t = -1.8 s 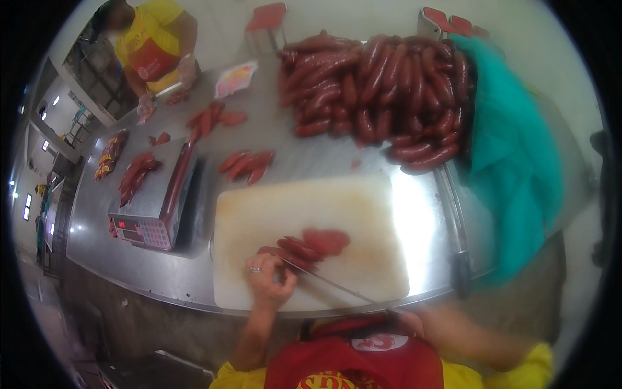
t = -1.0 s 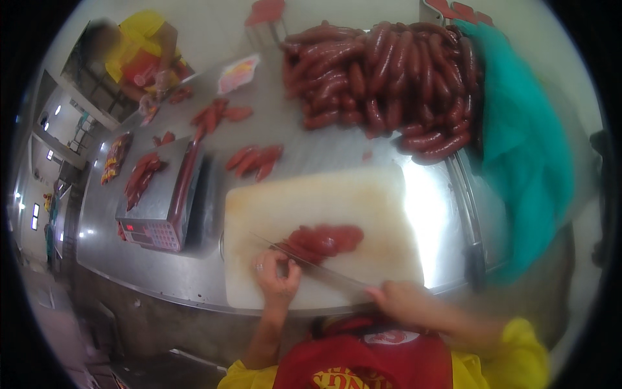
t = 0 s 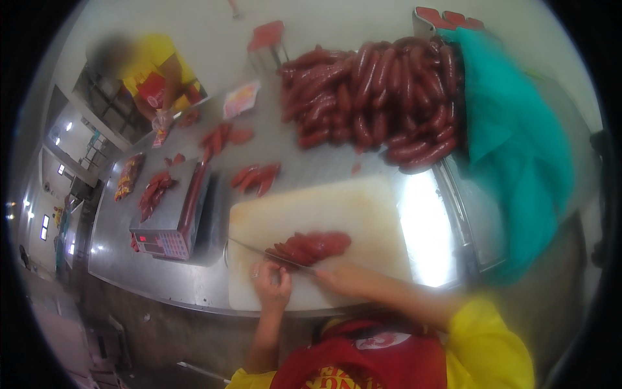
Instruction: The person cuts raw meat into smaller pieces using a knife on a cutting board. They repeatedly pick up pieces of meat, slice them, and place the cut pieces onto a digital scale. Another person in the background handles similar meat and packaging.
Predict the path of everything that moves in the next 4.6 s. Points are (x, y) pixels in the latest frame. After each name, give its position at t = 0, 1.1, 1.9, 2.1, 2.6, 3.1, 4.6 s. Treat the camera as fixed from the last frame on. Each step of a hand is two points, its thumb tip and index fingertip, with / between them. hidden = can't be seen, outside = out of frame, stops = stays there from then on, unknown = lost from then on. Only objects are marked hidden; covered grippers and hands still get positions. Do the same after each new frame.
long kitchen knife: (287, 262) (458, 291) (511, 259) (507, 299) (468, 314) (477, 311) (520, 294)
honing steel with black handle: (459, 216) (459, 216) (459, 216) (453, 221) (470, 277) (483, 294) (468, 298)
sliced red sausage: (305, 250) (262, 166) (264, 155) stops
left hand: (282, 270)/(275, 267) (274, 167)/(255, 152) (469, 272)/(449, 233) (460, 252)/(454, 248) (427, 343)/(418, 337) (438, 351)/(427, 347) (432, 348)/(424, 334)
right hand: (317, 272)/(327, 281) (464, 318)/(447, 341) (494, 314)/(488, 328) (496, 330)/(494, 339) (486, 342)/(494, 333) (486, 341)/(492, 336) (512, 337)/(510, 336)

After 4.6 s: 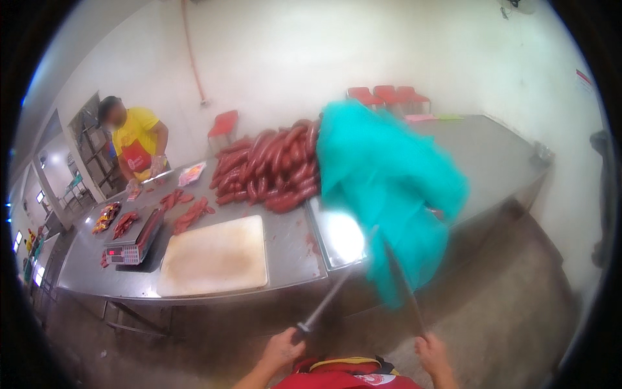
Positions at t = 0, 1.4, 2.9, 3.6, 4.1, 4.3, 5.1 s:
long kitchen knife: (408, 297) hidden hidden (363, 262) (300, 282) (291, 276) (289, 282)
honing steel with black handle: (328, 297) (329, 309) (329, 239) (337, 222) stops
red sausage: hidden hidden hidden (237, 167) (240, 155) (236, 157) (206, 254)
left hand: (304, 344)/(298, 334) (306, 351)/(301, 343) (355, 268)/(351, 273) (241, 188)/(242, 186) (247, 163)/(247, 158) (243, 163)/(245, 158) (207, 267)/(203, 258)
right hand: (416, 340)/(419, 342) (438, 356)/(443, 360) (424, 334)/(424, 343) (356, 307)/(351, 321) (309, 311)/(304, 320) (304, 304)/(298, 314) (290, 281)/(298, 293)

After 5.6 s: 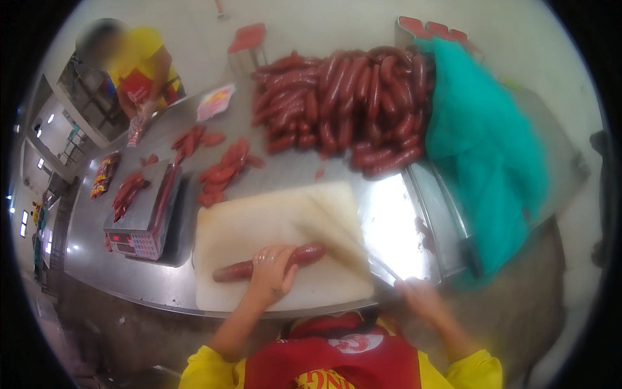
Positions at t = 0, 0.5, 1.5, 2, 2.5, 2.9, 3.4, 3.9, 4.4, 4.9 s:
long kitchen knife: (369, 255) (367, 254) (287, 258) (355, 268) (304, 262) (348, 272) (271, 259) (311, 274) (326, 281) (265, 274)
red sausage: (269, 264) (267, 263) (264, 264) (263, 263) (264, 263) (261, 264) (258, 263) stops
left hand: (296, 268)/(292, 248) (305, 271)/(300, 267) (304, 271)/(299, 267) (301, 273)/(293, 268) (295, 273)/(284, 269) (292, 274)/(282, 268) (291, 274)/(280, 269) (280, 278)/(270, 273) (270, 284)/(261, 278) (259, 285)/(249, 279)
right hand: (396, 282)/(404, 288) (412, 252)/(439, 250) (331, 258)/(361, 266) (404, 263)/(431, 271) (341, 256)/(365, 266) (408, 269)/(429, 277) (310, 266)/(325, 273) (353, 277)/(381, 285) (374, 286)/(402, 288) (311, 283)/(337, 287)

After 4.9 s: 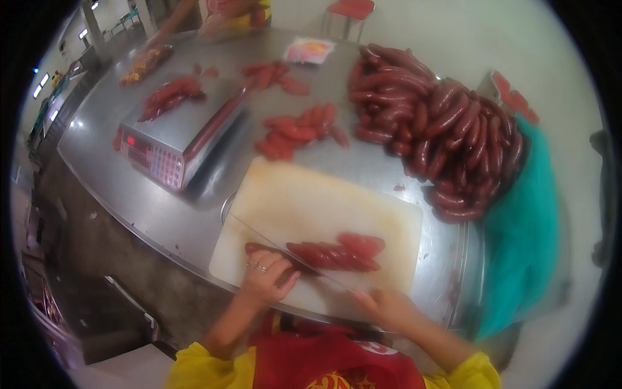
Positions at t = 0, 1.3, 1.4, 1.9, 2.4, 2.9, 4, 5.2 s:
long kitchen knife: (306, 265) (296, 270) (301, 276) (266, 248) (408, 280) (362, 262) (436, 263) (464, 248)
red sausage: (313, 256) (310, 257) (309, 258) (312, 252) (340, 253) (331, 215) (337, 152) (336, 152)
left hand: (295, 274)/(292, 265) (268, 268)/(264, 262) (268, 269)/(265, 262) (267, 263)/(263, 257) (313, 222)/(310, 208) (340, 218)/(315, 188) (341, 158)/(338, 150) (354, 243)/(349, 215)
right hand: (358, 296)/(373, 306) (325, 291)/(340, 304) (344, 313)/(361, 322) (294, 269)/(314, 285) (426, 305)/(411, 338) (387, 276)/(386, 314) (429, 304)/(395, 327) (435, 313)/(407, 319)

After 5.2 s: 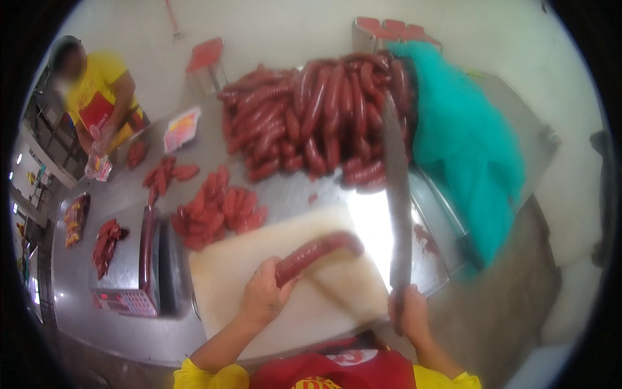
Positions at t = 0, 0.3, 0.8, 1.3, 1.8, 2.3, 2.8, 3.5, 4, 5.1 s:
long kitchen knife: (399, 209) (380, 228) (372, 254) (384, 302) (354, 307) (318, 304) (296, 305) (297, 313) (272, 314) (290, 328)
long curved red sausage: (301, 258) (277, 295) (285, 315) (284, 317) stops
left hand: (296, 276)/(276, 258) (271, 314)/(257, 292) (331, 308)/(318, 298) (332, 315)/(324, 312) (333, 315)/(325, 313) (319, 320)/(314, 318) (313, 323)/(310, 321) (293, 326)/(289, 326) (288, 328)/(282, 326) (260, 335)/(253, 331)
right hand: (412, 283)/(392, 301) (412, 289)/(400, 307) (412, 292)/(409, 305) (436, 297)/(454, 293) (410, 309)/(423, 305) (369, 310)/(387, 308) (344, 313)/(360, 309) (345, 318)/(369, 315) (316, 323)/(339, 318) (331, 340)/(361, 333)

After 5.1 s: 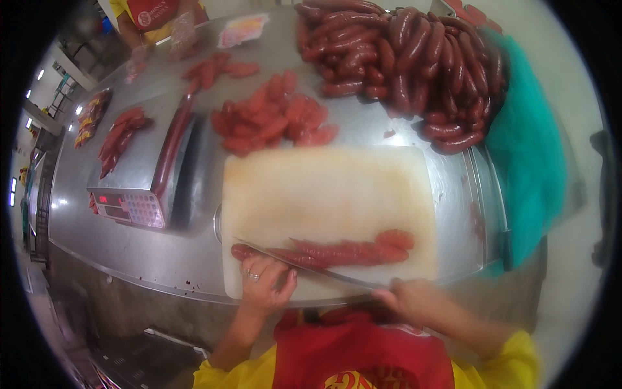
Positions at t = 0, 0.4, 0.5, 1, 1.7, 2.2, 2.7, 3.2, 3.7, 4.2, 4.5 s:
long kitchen knife: (326, 272) (306, 259) (298, 254) (358, 297) (350, 298) (325, 290) (273, 262) (428, 250) (383, 249) (409, 178) (448, 207)
long curved red sausage: (321, 255) (325, 252) (326, 254) (336, 256) (334, 255) (333, 255) (334, 253) (350, 242) (332, 183) (287, 119) (281, 109)
left hand: (290, 273)/(285, 267) (273, 267)/(260, 254) (291, 273)/(277, 259) (305, 285)/(305, 274) (303, 285)/(297, 277) (294, 283)/(291, 276) (293, 279)/(289, 275) (332, 232)/(296, 211) (355, 191)/(315, 162) (317, 161)/(308, 127) (342, 101)/(345, 90)
right hand: (373, 297)/(398, 296) (345, 276)/(365, 287) (346, 275)/(367, 285) (412, 323)/(426, 323) (396, 319)/(413, 320) (382, 314)/(402, 312) (322, 288)/(344, 294) (449, 271)/(439, 303) (400, 243)/(404, 281) (426, 201)/(414, 236) (456, 249)/(433, 273)

